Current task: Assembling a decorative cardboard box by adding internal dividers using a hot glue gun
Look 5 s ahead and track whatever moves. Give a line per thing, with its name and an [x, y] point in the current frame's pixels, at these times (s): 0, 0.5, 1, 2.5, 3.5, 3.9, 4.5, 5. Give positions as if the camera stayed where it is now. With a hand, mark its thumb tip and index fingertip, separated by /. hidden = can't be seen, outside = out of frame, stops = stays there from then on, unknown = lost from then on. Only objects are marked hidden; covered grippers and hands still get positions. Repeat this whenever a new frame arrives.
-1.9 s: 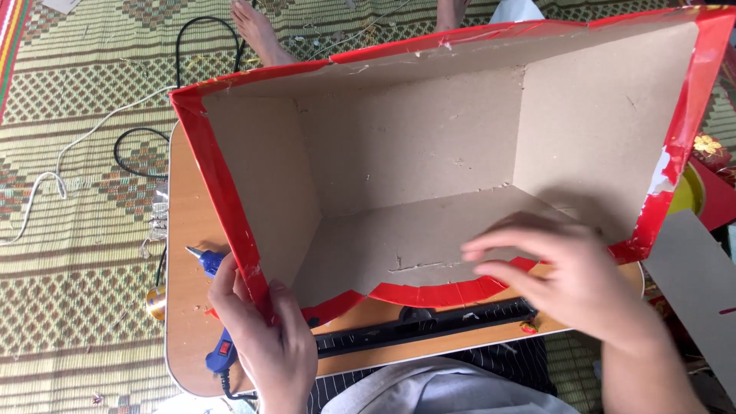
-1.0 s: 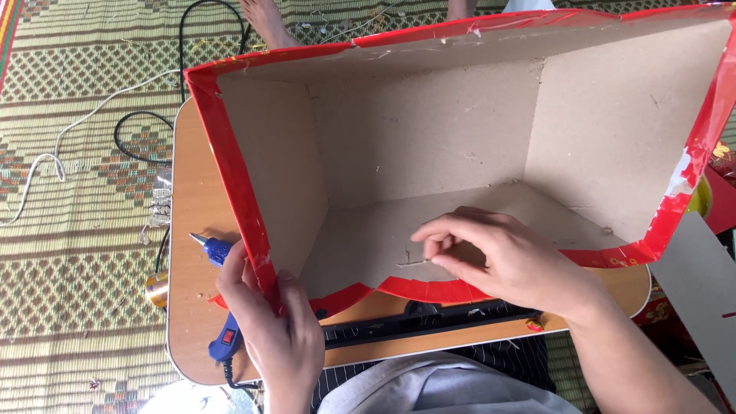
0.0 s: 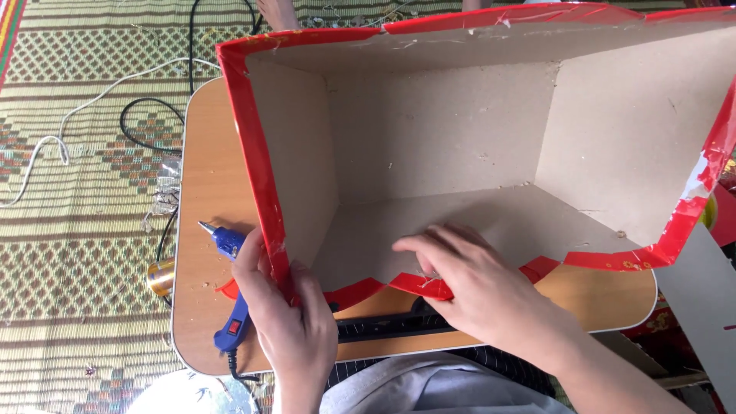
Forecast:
left hand: [299, 276]/[268, 228] [301, 277]/[271, 229] [300, 280]/[270, 233] [298, 278]/[268, 231] [294, 279]/[264, 222] [293, 276]/[263, 220] [295, 283]/[267, 220] [299, 270]/[285, 241]
right hand: [428, 297]/[402, 249] [445, 300]/[417, 248] [437, 309]/[428, 255] [484, 341]/[483, 321] [458, 396]/[437, 337] outside/[418, 402] [362, 372]/[345, 353] [429, 334]/[428, 312]

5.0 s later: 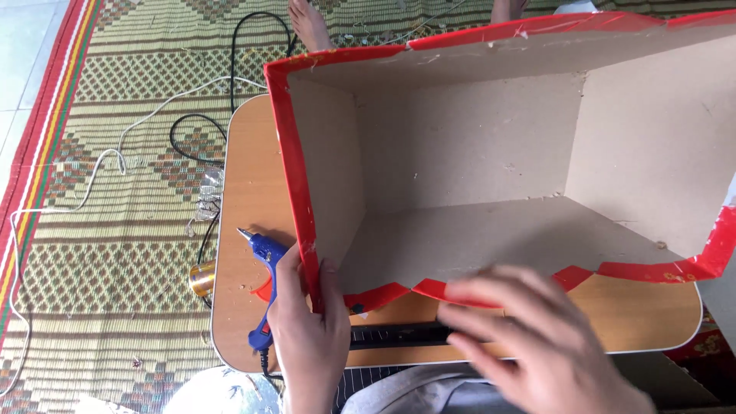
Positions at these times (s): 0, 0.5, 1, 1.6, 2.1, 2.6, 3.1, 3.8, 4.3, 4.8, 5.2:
red-trimmed cardboard box: [489, 159] [488, 166] [481, 147] [489, 144] [488, 144] [492, 139] [496, 148] [503, 127] [514, 125] [522, 110] [529, 91]
blue hot glue gun: [274, 260] [274, 260] [274, 260] [288, 297] [304, 305] [354, 341] [446, 400] [458, 396] [600, 350] [597, 315] [583, 330]
left hand: [325, 273]/[312, 245] [305, 235]/[296, 219] [300, 214]/[288, 206] [304, 217]/[286, 208] [302, 214]/[281, 213] [304, 219]/[285, 217] [313, 226]/[298, 217] [325, 218]/[303, 183] [333, 220]/[307, 181] [332, 215]/[303, 179] [330, 179]/[312, 165]
right hand: [451, 339]/[450, 317] [482, 316]/[467, 287] [310, 408]/[281, 381] [303, 351]/[298, 343] [309, 353]/[321, 317] [386, 383]/[391, 377] [407, 412]/[400, 393] [422, 401]/[418, 384] [554, 338]/[538, 351] [589, 343]/[559, 331] [540, 363]/[538, 365]

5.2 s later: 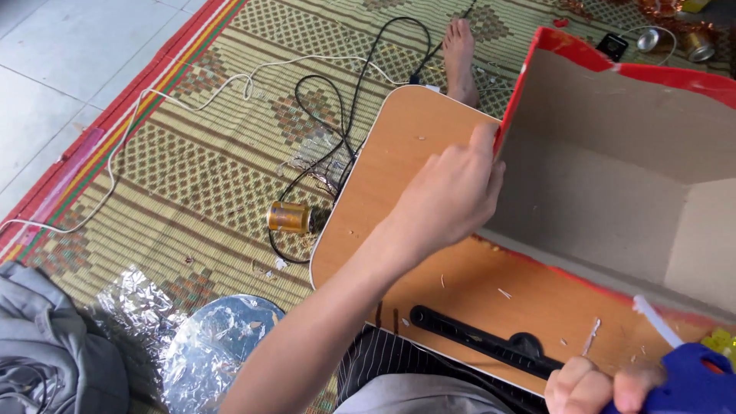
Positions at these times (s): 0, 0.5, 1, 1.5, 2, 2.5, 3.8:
red-trimmed cardboard box: [621, 190] [617, 165] stops
blue hot glue gun: [696, 382] [689, 357] [584, 355] [462, 316] [451, 292] [459, 305] [361, 342]
left hand: [498, 168]/[485, 151] [481, 368]/[498, 341] [333, 332]/[336, 321] [305, 223]/[309, 218] [275, 191]/[286, 209] [300, 255]/[305, 250] [271, 213]/[287, 208]
right hand: [626, 402]/[624, 402] [679, 400]/[648, 387] [527, 375]/[513, 348] [408, 324]/[409, 298] [395, 298]/[400, 280] [402, 324]/[412, 296] [361, 302]/[360, 301]

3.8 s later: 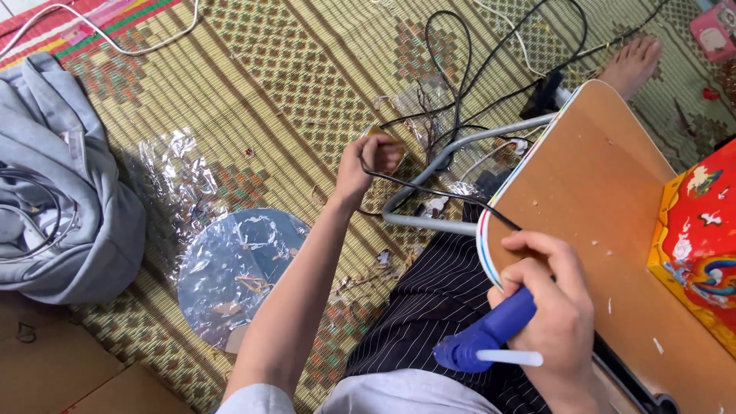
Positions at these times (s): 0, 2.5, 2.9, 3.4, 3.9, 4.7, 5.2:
red-trimmed cardboard box: [699, 236] [699, 236] [693, 268] [637, 292] [621, 290] [627, 311] [616, 314]
blue hot glue gun: [483, 336] hidden outside outside outside outside outside
left hand: [375, 135]/[389, 138] [605, 128]/[607, 119] outside outside outside outside outside

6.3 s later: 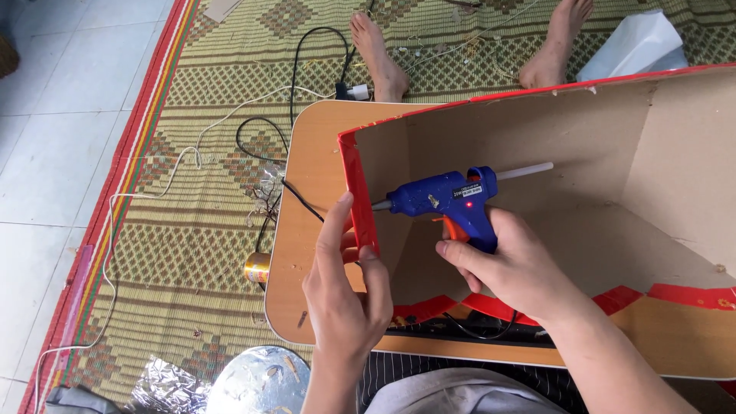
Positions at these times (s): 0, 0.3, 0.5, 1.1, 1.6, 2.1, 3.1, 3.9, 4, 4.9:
red-trimmed cardboard box: [538, 193] [538, 190] [537, 189] [530, 185] [531, 184] [534, 185] [542, 194] [539, 187] [538, 182] [527, 171]
blue hot glue gun: [451, 200] [450, 206] [450, 212] [445, 229] [473, 221] [536, 196] [533, 199] [531, 189] [530, 189] [537, 193]
left hand: [365, 255]/[344, 203] [353, 251]/[344, 199] [351, 248]/[343, 197] [344, 242]/[338, 193] [359, 242]/[340, 195] [361, 242]/[338, 195] [355, 203]/[347, 211] [355, 216]/[351, 189] [354, 223]/[352, 186] [357, 252]/[341, 177]
right hand: [444, 250]/[450, 251] [449, 256]/[447, 253] [450, 261]/[447, 256] [453, 274]/[451, 273] [460, 269]/[470, 265] [514, 239]/[511, 231] [512, 244]/[510, 240] [508, 236]/[508, 234] [508, 237]/[508, 235] [517, 243]/[509, 234]

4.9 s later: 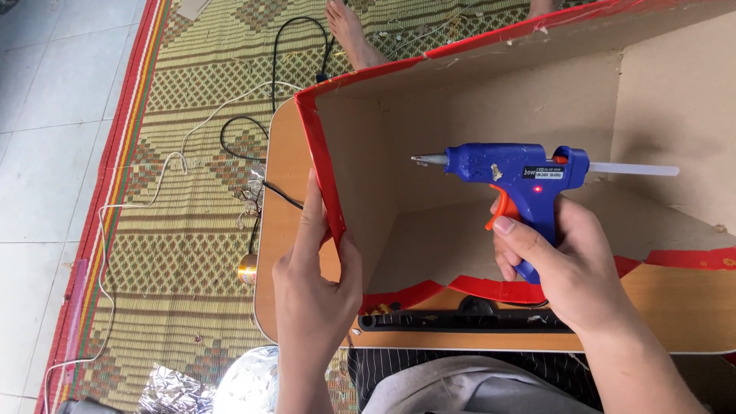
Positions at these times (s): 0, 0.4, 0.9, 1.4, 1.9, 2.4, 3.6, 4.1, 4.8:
red-trimmed cardboard box: [512, 152] [509, 151] [504, 150] [504, 148] [506, 148] [505, 149] [541, 150] [539, 149] [522, 145]
blue hot glue gun: [523, 175] [521, 176] [517, 176] [514, 171] [513, 168] [512, 167] [512, 161] stops
left hand: [340, 250]/[315, 174] [341, 252]/[315, 176] [339, 241]/[316, 178] [349, 255]/[318, 175] [350, 258]/[311, 173] [355, 257]/[311, 169] [359, 253]/[315, 169] [349, 242]/[319, 184] [352, 245]/[319, 180]
right hand: [505, 228]/[497, 219] [503, 228]/[495, 216] [500, 230]/[493, 220] [496, 225]/[491, 217] [495, 223]/[488, 212] [493, 222]/[489, 215] [494, 216]/[490, 212] stops

